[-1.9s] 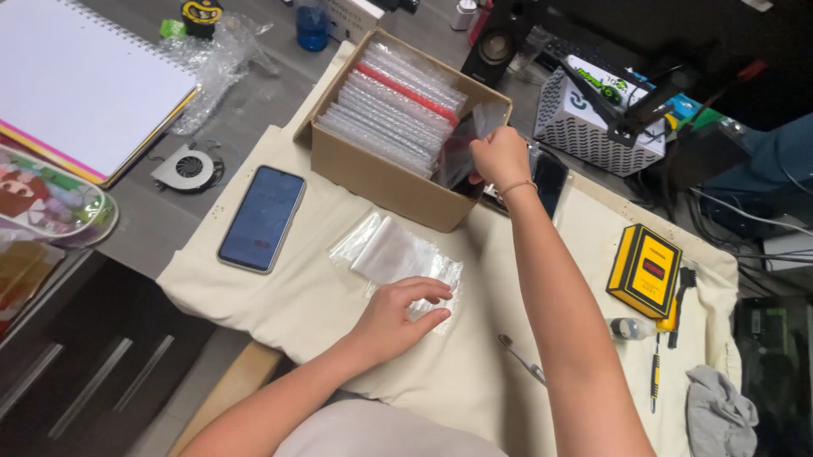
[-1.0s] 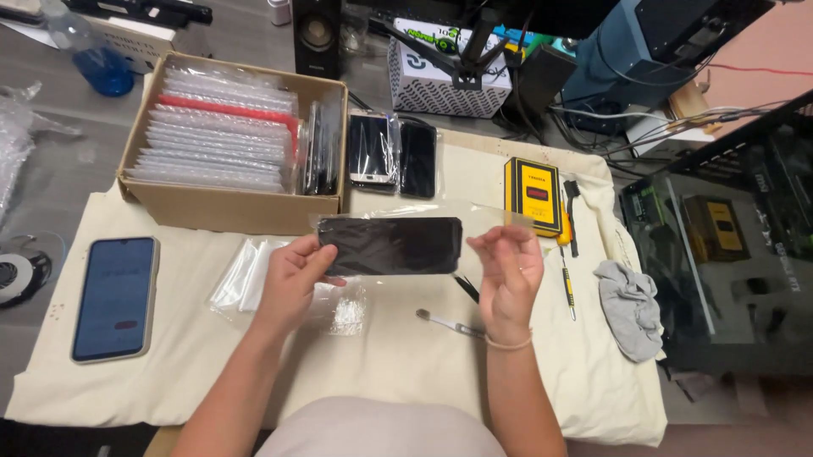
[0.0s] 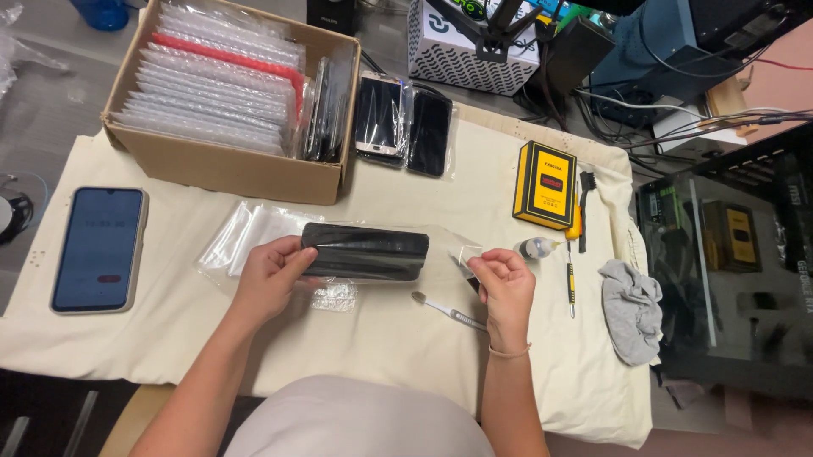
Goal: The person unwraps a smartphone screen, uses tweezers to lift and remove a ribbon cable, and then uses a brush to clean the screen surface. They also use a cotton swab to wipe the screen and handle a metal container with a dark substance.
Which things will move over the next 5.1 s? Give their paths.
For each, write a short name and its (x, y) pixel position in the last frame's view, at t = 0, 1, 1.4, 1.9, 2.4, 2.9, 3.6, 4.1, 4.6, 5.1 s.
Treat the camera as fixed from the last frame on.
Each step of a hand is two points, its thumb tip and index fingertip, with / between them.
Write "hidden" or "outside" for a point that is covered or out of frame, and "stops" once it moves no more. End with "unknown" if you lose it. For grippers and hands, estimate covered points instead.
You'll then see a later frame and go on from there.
smartphone screen with orange ribbon cable: (365, 251) (365, 259) (371, 267) (381, 266) (447, 261) (444, 212) (410, 257) stops
clear plastic sleeve: (394, 253) (389, 262) (391, 273) (393, 272) (283, 248) stops
white and grey toothbrush: (452, 312) (452, 312) (452, 312) (452, 312) (452, 312) (452, 312) (468, 329) (482, 234) stops
left hand: (314, 252)/(322, 248) (312, 256)/(325, 258) (322, 258)/(337, 263) (318, 258)/(326, 254) (227, 244)/(225, 240) (381, 233)/(401, 228) (409, 259)/(392, 238) (400, 317)/(396, 251) (392, 307)/(403, 257) (393, 304)/(396, 269)
right hand: (472, 260)/(487, 257) (466, 289)/(449, 272) (464, 279)/(442, 261) (472, 289)/(434, 276) (497, 279)/(496, 261) (429, 277)/(434, 265) (456, 324)/(453, 316) (474, 226)/(475, 217) (438, 300)/(443, 293) (471, 293)/(468, 292)

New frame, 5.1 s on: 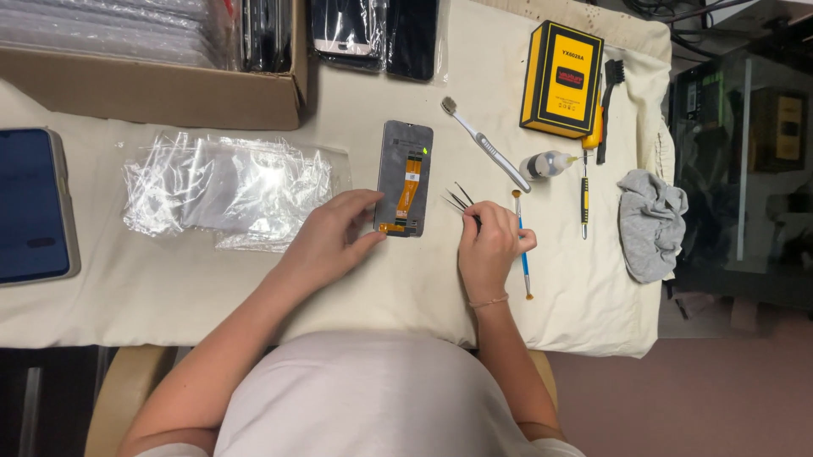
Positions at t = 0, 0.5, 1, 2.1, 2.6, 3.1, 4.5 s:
black tweezers: (462, 208) (406, 204) (378, 161) (372, 168) (372, 168) (372, 168) (384, 170)
black curved-tip tweezers: (471, 203) (471, 203) (473, 210) (436, 255) (431, 256) (421, 256) (453, 220)
left hand: (378, 238)/(379, 197) (385, 220)/(402, 191) (366, 157)/(360, 163) (433, 217)/(437, 206) (427, 208)/(432, 202) (126, 159)/(126, 153) (348, 169)/(370, 172)
right hand: (470, 216)/(467, 215) (436, 231)/(459, 199) (469, 213)/(473, 203) (439, 247)/(436, 235) (432, 256)/(434, 241) (430, 254)/(431, 240) (458, 225)/(454, 217)

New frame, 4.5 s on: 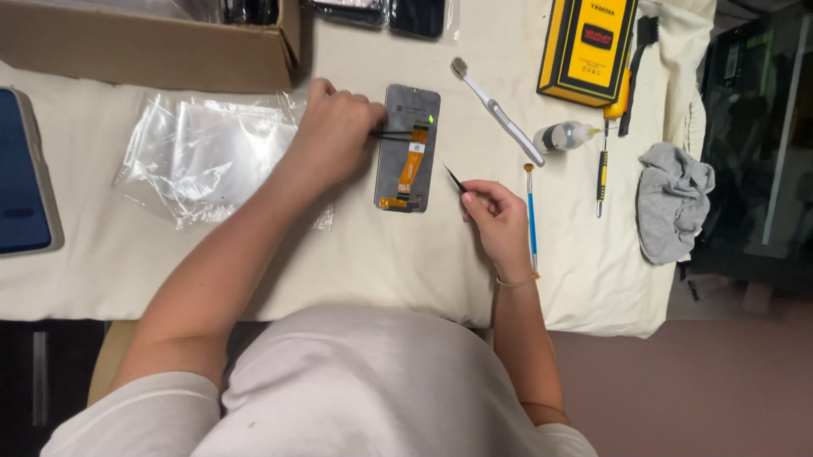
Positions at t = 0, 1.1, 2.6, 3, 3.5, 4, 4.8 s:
black tweezers: (387, 135) (382, 171) (377, 157) (378, 159) (376, 159) (374, 158) (376, 169)
black curved-tip tweezers: (462, 190) (456, 201) (449, 160) (447, 159) (443, 144) (454, 151) (460, 159)
left hand: (348, 132)/(373, 136) (373, 171)/(371, 172) (368, 156)/(369, 162) (371, 157)/(371, 162) (365, 161)/(370, 160) (367, 158)/(367, 165) (372, 166)/(367, 173)
right hand: (467, 195)/(462, 187) (445, 202)/(441, 188) (455, 164)/(451, 157) (443, 161)/(440, 150) (448, 154)/(445, 142) (456, 155)/(457, 151) (458, 166)/(460, 156)

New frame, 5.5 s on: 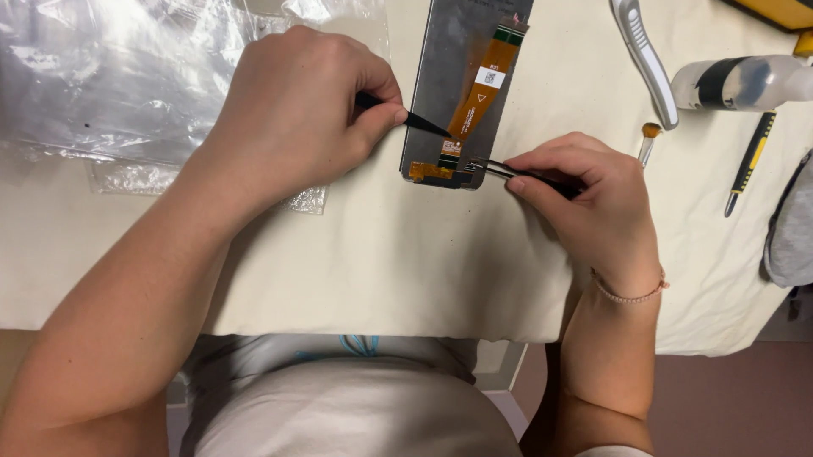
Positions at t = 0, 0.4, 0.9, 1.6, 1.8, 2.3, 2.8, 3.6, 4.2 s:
black curved-tip tweezers: (523, 175) (522, 180) (507, 178) (520, 173) (550, 186) (503, 174) stops
right hand: (512, 181)/(509, 165) (515, 178)/(512, 175) (513, 174)/(511, 184) (517, 171)/(507, 166) (529, 186)/(533, 170) (514, 179)/(507, 172) (515, 180)/(511, 171) (516, 174)/(514, 168) (515, 167)/(514, 167)

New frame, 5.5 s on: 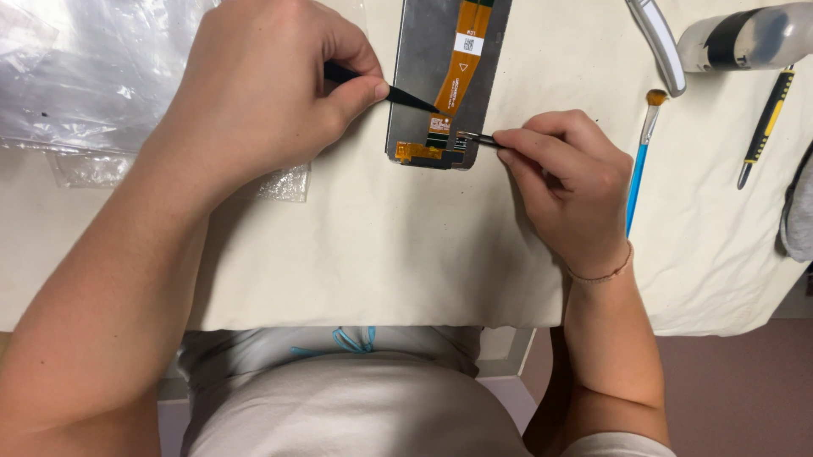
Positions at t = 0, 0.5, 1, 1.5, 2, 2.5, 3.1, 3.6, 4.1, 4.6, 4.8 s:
black curved-tip tweezers: (498, 142) (494, 141) (493, 141) (494, 141) (496, 142) (499, 142) (500, 142) (496, 141) (492, 140) (493, 140) (471, 168)
right hand: (506, 141)/(502, 134) (502, 139)/(498, 132) (503, 139)/(498, 137) (508, 139)/(502, 138) (509, 140)/(504, 138) (510, 139)/(505, 138) (512, 140)/(506, 137) (507, 139)/(502, 137) (503, 137)/(498, 138) (501, 142)/(496, 130) (473, 166)/(463, 150)

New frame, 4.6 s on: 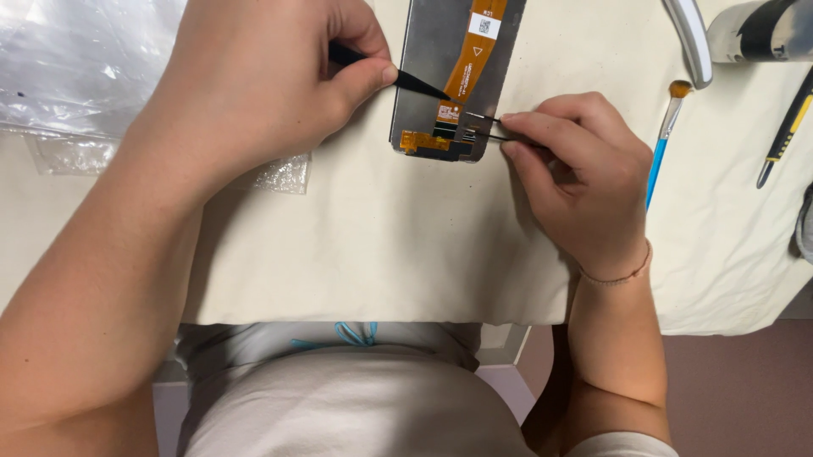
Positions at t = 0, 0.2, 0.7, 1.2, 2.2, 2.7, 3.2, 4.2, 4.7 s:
black tweezers: (393, 76) (393, 79) (398, 80) (398, 80) (399, 78) (403, 77) (401, 75) (394, 72) (392, 39)
black curved-tip tweezers: (506, 131) (481, 161) (468, 159) (477, 152) (460, 249) (439, 246) (443, 240) (446, 248) (431, 206)
left hand: (382, 70)/(378, 78) (381, 72)/(376, 84) (391, 70)/(369, 84) (393, 68)/(370, 82) (391, 64)/(372, 80) (391, 61)/(373, 77) (391, 59)/(371, 79) (377, 75)/(376, 83) (377, 43)/(381, 49)
right hand: (514, 133)/(509, 121) (483, 158)/(473, 141) (465, 157)/(460, 142) (473, 155)/(459, 140) (448, 212)/(456, 192) (433, 199)/(452, 203) (435, 191)/(458, 193) (433, 204)/(449, 184) (428, 218)/(422, 180)

